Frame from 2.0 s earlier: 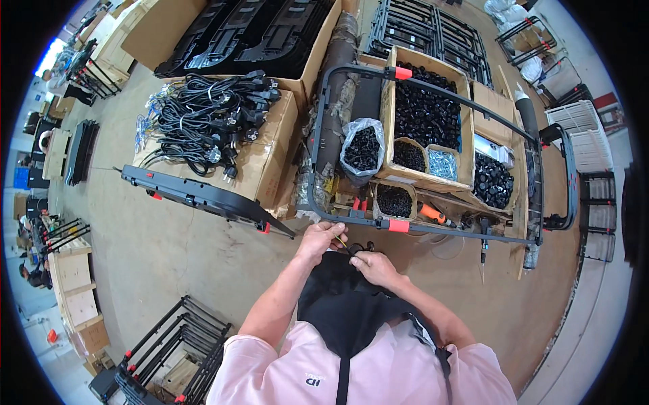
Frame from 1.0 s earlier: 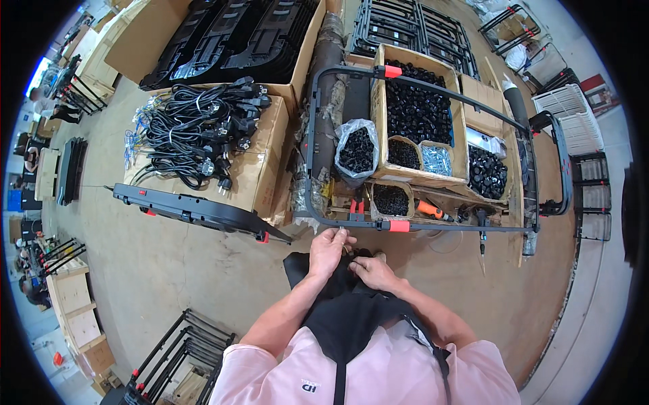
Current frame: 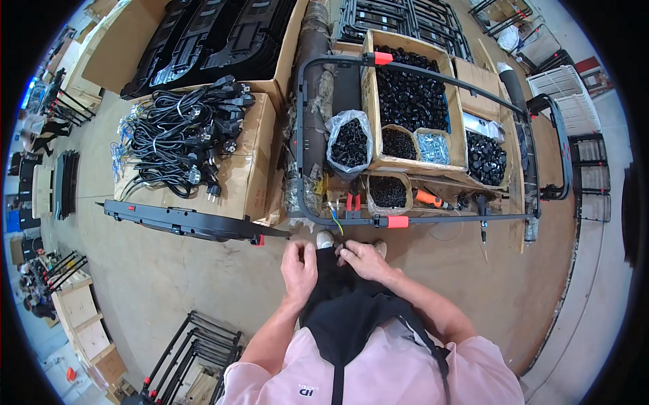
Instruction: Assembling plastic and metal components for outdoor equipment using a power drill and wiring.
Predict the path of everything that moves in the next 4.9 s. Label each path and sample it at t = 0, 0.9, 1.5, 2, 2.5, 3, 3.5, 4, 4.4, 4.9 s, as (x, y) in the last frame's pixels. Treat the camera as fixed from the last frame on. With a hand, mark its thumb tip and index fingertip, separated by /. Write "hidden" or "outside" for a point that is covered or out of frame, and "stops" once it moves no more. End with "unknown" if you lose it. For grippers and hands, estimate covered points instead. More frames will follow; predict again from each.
black power cord with colored wire ends: (342, 244) (328, 249) (328, 228) (326, 213) (330, 213) (337, 226) (331, 209) (327, 204) stops
left hand: (314, 247)/(311, 244) (328, 268)/(336, 269) (325, 247)/(330, 245) (330, 234)/(331, 234) (333, 241)/(329, 227) (337, 240)/(346, 237) (336, 227)/(345, 228) stops
right hand: (343, 252)/(341, 255) (332, 205)/(336, 210) (357, 154)/(349, 164) (337, 165)/(340, 165) (321, 182)/(330, 188) (319, 174)/(329, 180) (312, 174)/(317, 173) (345, 146)/(346, 142) (341, 139)/(341, 133) (364, 129)/(358, 130)

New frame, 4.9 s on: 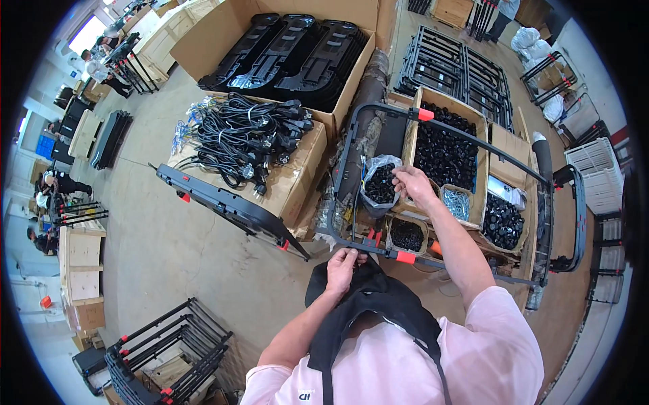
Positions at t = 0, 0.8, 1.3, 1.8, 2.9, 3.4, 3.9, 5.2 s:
black power cord with colored wire ends: (354, 227) (358, 231) (358, 232) (359, 232) (343, 253) (341, 255) (343, 256) (351, 249)
small black cord clip: (396, 172) (367, 257) (354, 252) (351, 256) (343, 256) (341, 256) (343, 257) (346, 261)
red-handled pliers: (375, 234) (375, 234) (375, 234) hidden hidden hidden hidden (355, 280)
left hand: (354, 250)/(359, 254) (353, 249)/(354, 252) (353, 248)/(354, 254) (348, 260)/(351, 265) (346, 259)/(350, 261) (342, 258)/(344, 262) (339, 262)/(343, 264) (344, 264)/(350, 267)
right hand: (399, 174)/(394, 174) (371, 258)/(368, 258) (358, 248)/(354, 247) (356, 253)/(355, 248) (348, 260)/(342, 255) (346, 258)/(344, 252) (346, 265)/(344, 259) (358, 298)/(368, 278)

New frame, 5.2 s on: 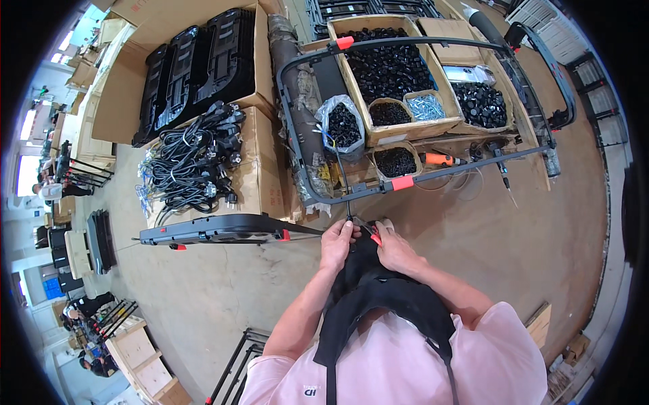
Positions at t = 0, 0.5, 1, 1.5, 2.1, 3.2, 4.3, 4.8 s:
black power cord with colored wire ends: (348, 206) (341, 203) (341, 192) (342, 192) (342, 191) (340, 171) (342, 218) (342, 218)
red-handled pliers: (369, 232) (367, 231) (362, 239) (357, 231) (355, 228) (371, 183) stops
black vented plastic cover: (227, 59) (227, 59) (227, 59) (227, 59) (227, 59) (227, 59) (241, 60) (317, 125)
left hand: (349, 222)/(357, 223) (346, 220)/(351, 218) (338, 215)/(340, 210) (349, 174)/(337, 179) (346, 171)/(337, 176) (340, 171)/(331, 177) (244, 103)/(239, 105) (323, 191)/(293, 181)
right hand: (382, 248)/(381, 223) (379, 249)/(374, 217) (371, 255)/(370, 217) (363, 245)/(359, 212) (359, 246)/(362, 207) (362, 197)/(364, 197) (368, 135)/(365, 131) (335, 144)/(338, 140)

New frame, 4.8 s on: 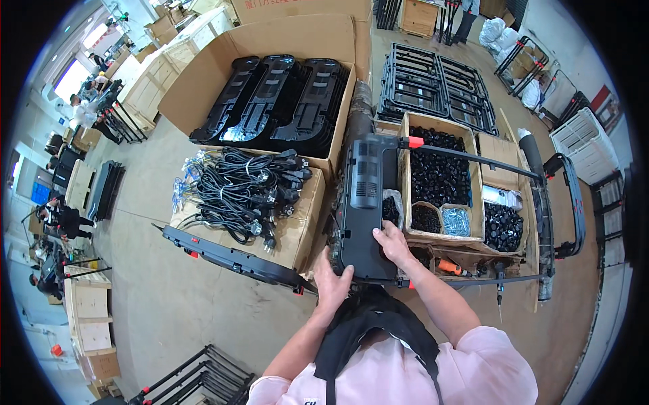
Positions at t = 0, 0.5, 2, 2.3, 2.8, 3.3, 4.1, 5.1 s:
orange power screwdriver: (450, 267) (450, 267) (452, 264) (467, 266) (473, 299) (515, 282) (466, 243) (384, 191)
handful of black screws: hidden hidden hidden (406, 266) (412, 261) (422, 254) (401, 248) (369, 224)
left hand: (350, 267)/(328, 250) (347, 271)/(333, 251) (405, 264)/(401, 264) (416, 259)/(412, 267) (424, 254)/(422, 262) (431, 243)/(436, 244) (392, 227)/(401, 235) (355, 211)/(366, 209)
right hand: (374, 230)/(376, 226) (372, 233)/(375, 230) (431, 259)/(428, 264) (450, 264)/(447, 268) (457, 303)/(457, 297) (490, 287)/(502, 268) (446, 248)/(451, 224) (376, 205)/(379, 180)

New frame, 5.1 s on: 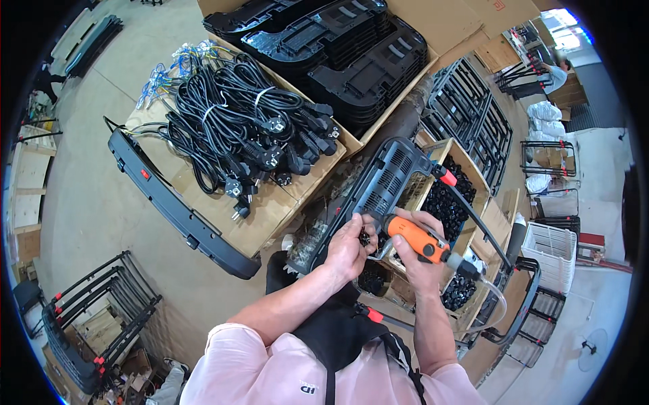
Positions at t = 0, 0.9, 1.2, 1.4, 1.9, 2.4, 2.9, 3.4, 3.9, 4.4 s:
orange power screwdriver: (419, 240) (394, 213) (399, 213) (423, 242) (435, 312) (414, 334) (405, 332) (399, 333) (393, 336) (375, 333)
handful of black screws: (364, 238) (358, 263) (360, 264) (360, 264) (363, 289) (355, 311) (349, 315) (331, 303) (313, 291) (294, 277)
left hand: (357, 215)/(369, 220) (360, 247)/(371, 249) (362, 247)/(372, 249) (362, 247)/(373, 250) (366, 268)/(373, 273) (354, 291)/(361, 297) (348, 295)/(359, 301) (312, 267)/(302, 251) (318, 270)/(300, 252) (289, 263)/(300, 260)
right hand: (396, 240)/(413, 215) (370, 217)/(375, 195) (375, 217)/(387, 191) (399, 243)/(417, 215) (417, 314)/(435, 291) (396, 337)/(411, 319) (386, 333)/(401, 314) (379, 334)/(392, 315) (373, 336)/(382, 318) (360, 333)/(365, 320)

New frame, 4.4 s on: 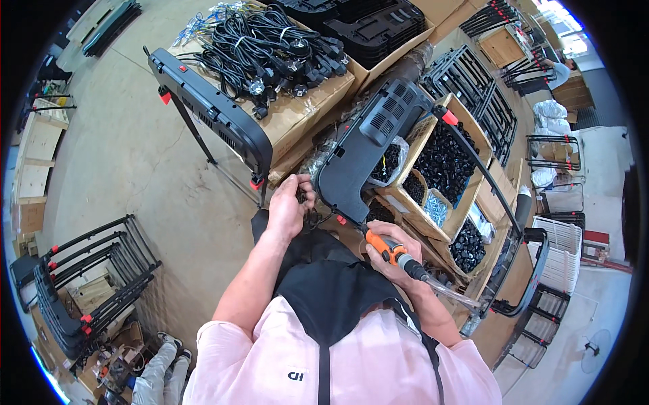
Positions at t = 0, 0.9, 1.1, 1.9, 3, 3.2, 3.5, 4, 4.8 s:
orange power screwdriver: (387, 248) (396, 243) (399, 252) (380, 235) (372, 221) (392, 214) (394, 202) (388, 195) (365, 168)
handful of black screws: (301, 195) (326, 232) (330, 236) (339, 232) (324, 224) (322, 216) (328, 202) (337, 202) (330, 214)
left hand: (297, 178)/(309, 179) (331, 207)/(336, 219) (333, 209)/(340, 222) (336, 210)/(351, 219) (328, 204)/(335, 208) (326, 194)/(333, 200) (327, 178)/(337, 186) (332, 180)/(348, 185) (334, 196)/(347, 201)
right hand: (370, 248)/(375, 231) (376, 247)/(383, 223) (376, 253)/(386, 228) (358, 235)/(367, 210) (351, 226)/(357, 202) (365, 217)/(378, 189) (367, 206)/(381, 177) (362, 196)/(375, 169) (342, 174)/(347, 154)

